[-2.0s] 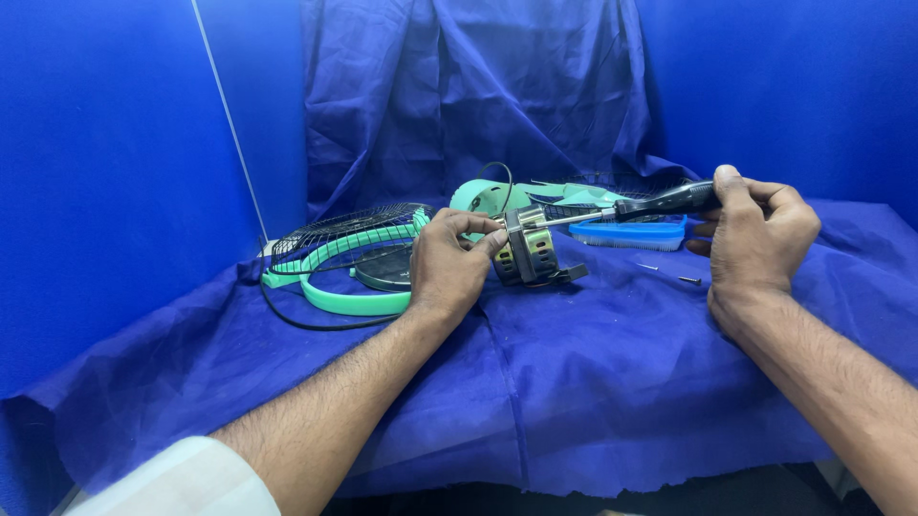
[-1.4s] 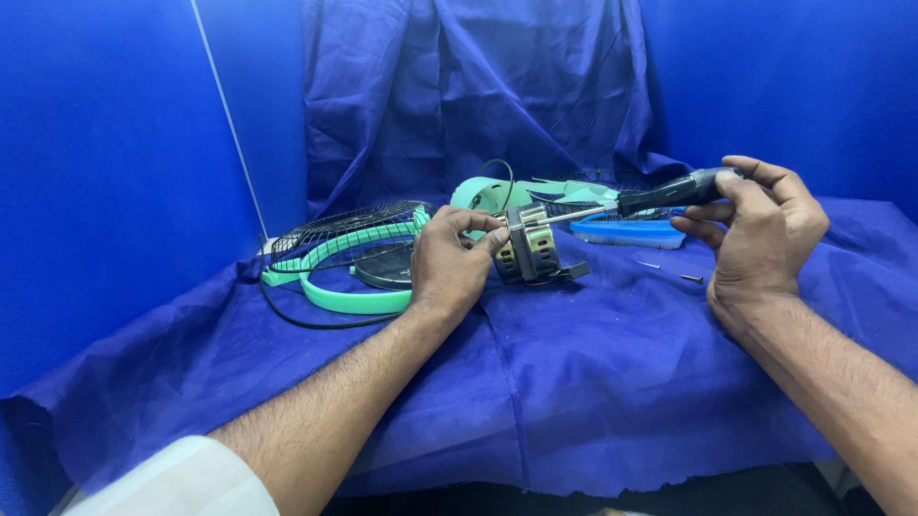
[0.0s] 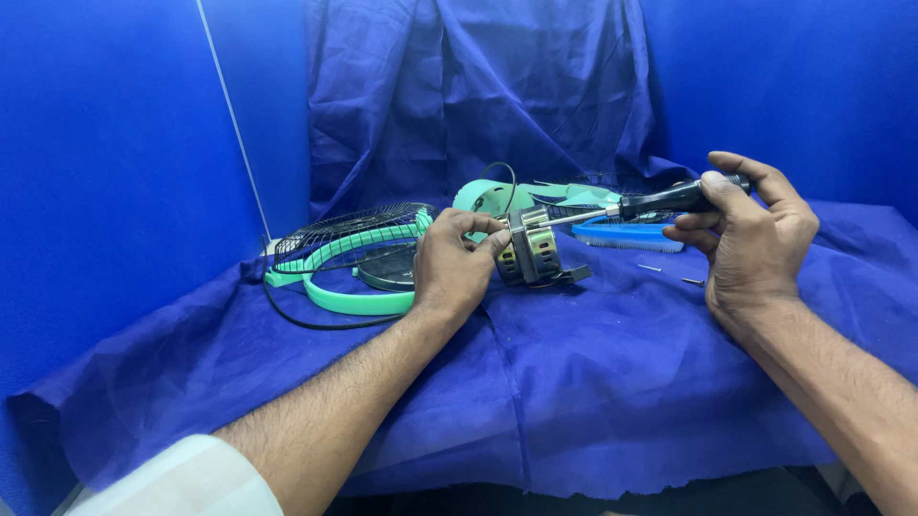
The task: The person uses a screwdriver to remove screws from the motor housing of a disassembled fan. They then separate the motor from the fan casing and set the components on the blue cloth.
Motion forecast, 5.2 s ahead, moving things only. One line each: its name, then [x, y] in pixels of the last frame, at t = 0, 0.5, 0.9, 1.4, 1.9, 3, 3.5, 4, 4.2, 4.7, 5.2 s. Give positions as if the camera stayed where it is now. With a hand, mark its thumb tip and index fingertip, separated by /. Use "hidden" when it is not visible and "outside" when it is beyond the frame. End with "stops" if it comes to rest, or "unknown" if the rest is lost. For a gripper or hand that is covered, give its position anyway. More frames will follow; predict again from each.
black-handled screwdriver: [643, 205] [643, 214] [642, 206] [643, 207] [641, 210] [635, 201] [644, 205] [669, 202] [677, 201] stops
left hand: [505, 236]/[501, 237] [506, 236]/[502, 237] [505, 237]/[501, 236] [505, 237]/[501, 236] [503, 242]/[502, 234] [507, 239]/[505, 233] [504, 238]/[502, 227] [530, 234]/[488, 205] [561, 206]/[504, 195] [547, 207]/[520, 205] [544, 242]/[513, 202]
right hand: [713, 178]/[711, 161] [707, 161]/[712, 170] [690, 175]/[702, 172] [695, 178]/[704, 159] [702, 185]/[704, 163] [685, 174]/[699, 161] [696, 169]/[707, 170] [731, 170]/[746, 176] [740, 174]/[759, 179] [748, 179]/[768, 189] [741, 186]/[758, 195]

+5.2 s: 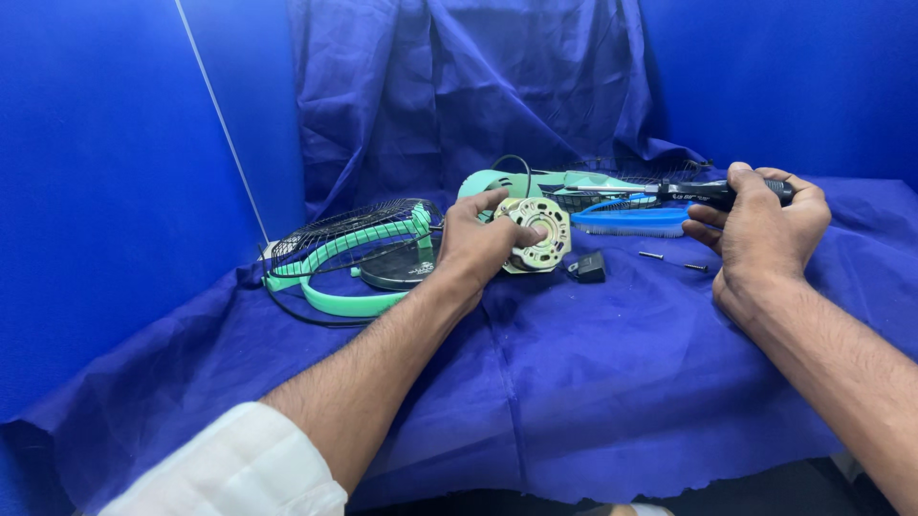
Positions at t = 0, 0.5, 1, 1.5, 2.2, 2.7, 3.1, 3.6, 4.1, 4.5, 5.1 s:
black-handled screwdriver: [677, 191] [675, 196] [684, 194] [679, 200] [685, 197] [679, 203] [681, 204] [680, 212] [684, 189] [679, 184] [733, 197]
metal fan motor with capacitor: [532, 234] [535, 250] [551, 237] [556, 239] [544, 246] stops
left hand: [540, 234]/[508, 194] [566, 264]/[509, 213] [572, 227]/[523, 211] [595, 258]/[504, 184] [571, 267]/[516, 224] [575, 249]/[513, 214] [556, 249]/[528, 230] [562, 240]/[523, 214] [554, 194]/[526, 169] [563, 199]/[553, 174] [534, 189]/[516, 185]
right hand: [740, 166]/[758, 174] [734, 169]/[750, 176] [743, 173]/[764, 177] [739, 173]/[756, 178] [749, 173]/[763, 176] [739, 179]/[752, 181] [731, 185]/[768, 178] [713, 189]/[747, 179] [744, 169]/[775, 167] [752, 157]/[763, 151] [772, 165]/[865, 123]

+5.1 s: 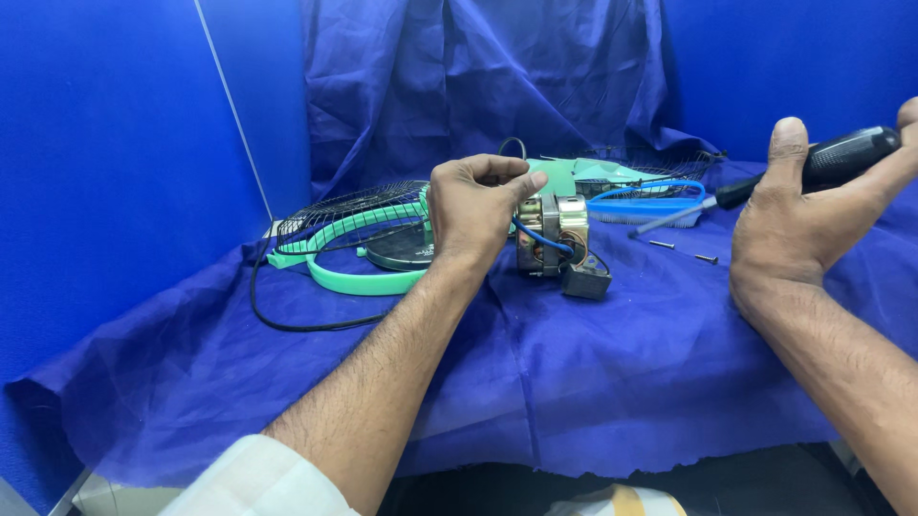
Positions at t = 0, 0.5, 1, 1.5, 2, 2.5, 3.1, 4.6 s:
black-handled screwdriver: [746, 189] [754, 185] [739, 166] [723, 162] [723, 158] [712, 159] [706, 160] [704, 188]
long metal screw: [661, 244] [661, 244] [607, 191] [584, 192] [568, 163] [567, 161] [565, 166] [559, 220]
left hand: [544, 174]/[526, 170] [542, 168]/[524, 171] [545, 166]/[537, 159] [583, 174]/[570, 161] [556, 148]/[543, 141] [544, 158]/[541, 147] [541, 165]/[539, 150] [538, 232]/[529, 217]
right hand: [788, 157]/[886, 116] [785, 149]/[889, 101] [816, 140]/[863, 119] [799, 120]/[817, 122] [804, 123]/[811, 131] [793, 125]/[797, 134] [778, 135]/[792, 129] [771, 156]/[790, 141]

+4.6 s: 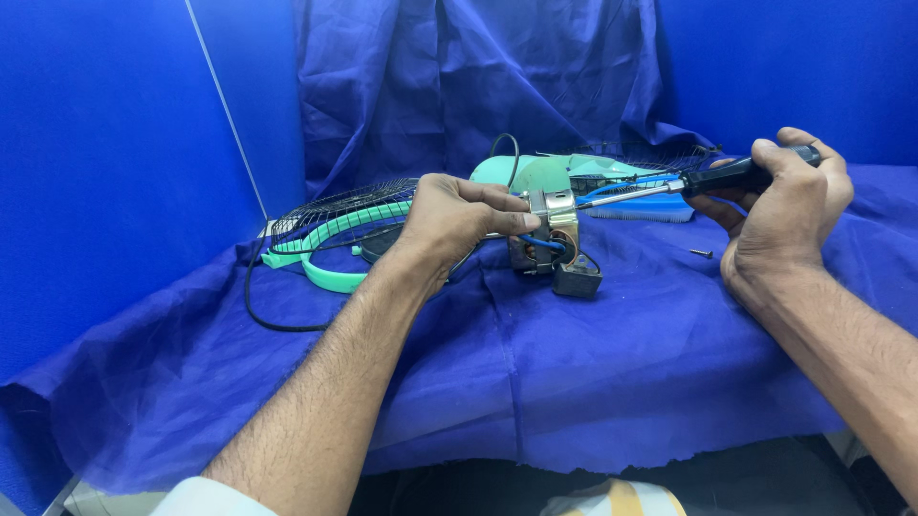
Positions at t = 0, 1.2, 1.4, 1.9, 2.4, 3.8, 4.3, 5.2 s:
black-handled screwdriver: [699, 181] [688, 185] [684, 185] [682, 182] [671, 180] [672, 184] [674, 182] [666, 192]
right hand: [765, 147]/[785, 132] [746, 153]/[758, 143] [744, 151]/[759, 140] [740, 147]/[759, 136] [725, 143]/[746, 128] [727, 145]/[747, 133] [730, 145]/[750, 133] [720, 155]/[718, 151]

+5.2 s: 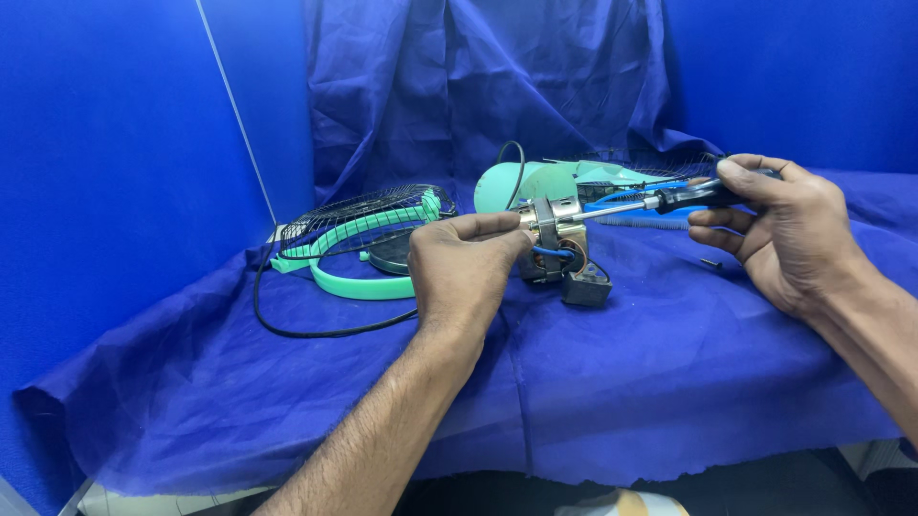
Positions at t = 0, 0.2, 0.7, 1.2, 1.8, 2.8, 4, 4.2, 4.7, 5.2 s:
left hand: [526, 235]/[517, 220] [525, 232]/[519, 220] [525, 232]/[521, 220] [524, 233]/[521, 219] [522, 234]/[519, 220] [542, 247]/[530, 212] [537, 243]/[529, 215] [538, 243]/[530, 216] [536, 240]/[527, 216] [526, 216]/[521, 198]
right hand: [729, 163]/[727, 159] [738, 177]/[732, 154] [739, 148]/[734, 157] [755, 149]/[736, 137] [759, 148]/[725, 161] [767, 168]/[753, 136] [759, 164]/[735, 150] [753, 152]/[740, 164] [749, 161]/[732, 159] [745, 178]/[725, 163]

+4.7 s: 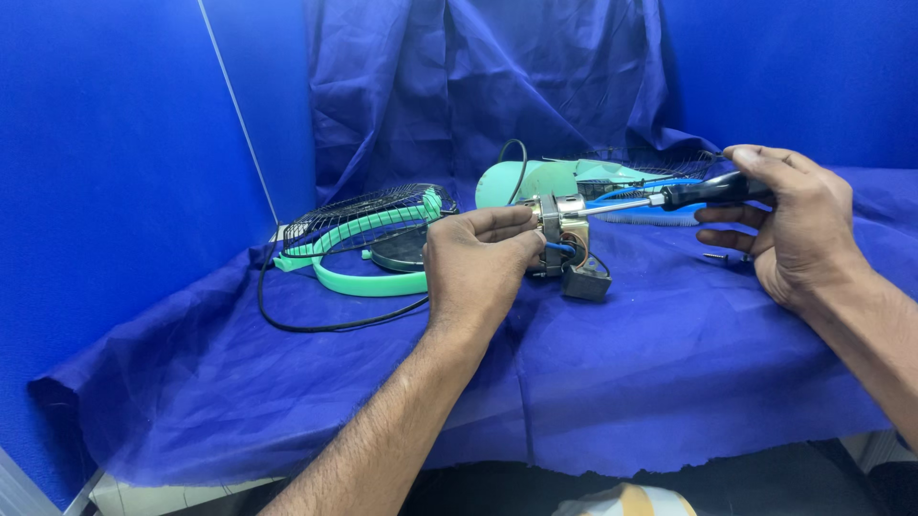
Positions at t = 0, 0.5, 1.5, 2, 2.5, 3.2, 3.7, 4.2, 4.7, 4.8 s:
black-handled screwdriver: [681, 195] [675, 201] [672, 195] [672, 196] [672, 189] [666, 190] stops
left hand: [537, 237]/[528, 213] [527, 213]/[521, 196] [533, 235]/[529, 216] [532, 227]/[529, 218] stops
right hand: [748, 158]/[732, 156] [744, 174]/[725, 160] [752, 143]/[733, 177] [756, 167]/[731, 144] [745, 155]/[743, 141] [760, 159]/[733, 136] [769, 155]/[734, 152] [766, 161]/[743, 142] [763, 163]/[747, 149] [762, 154]/[755, 145]

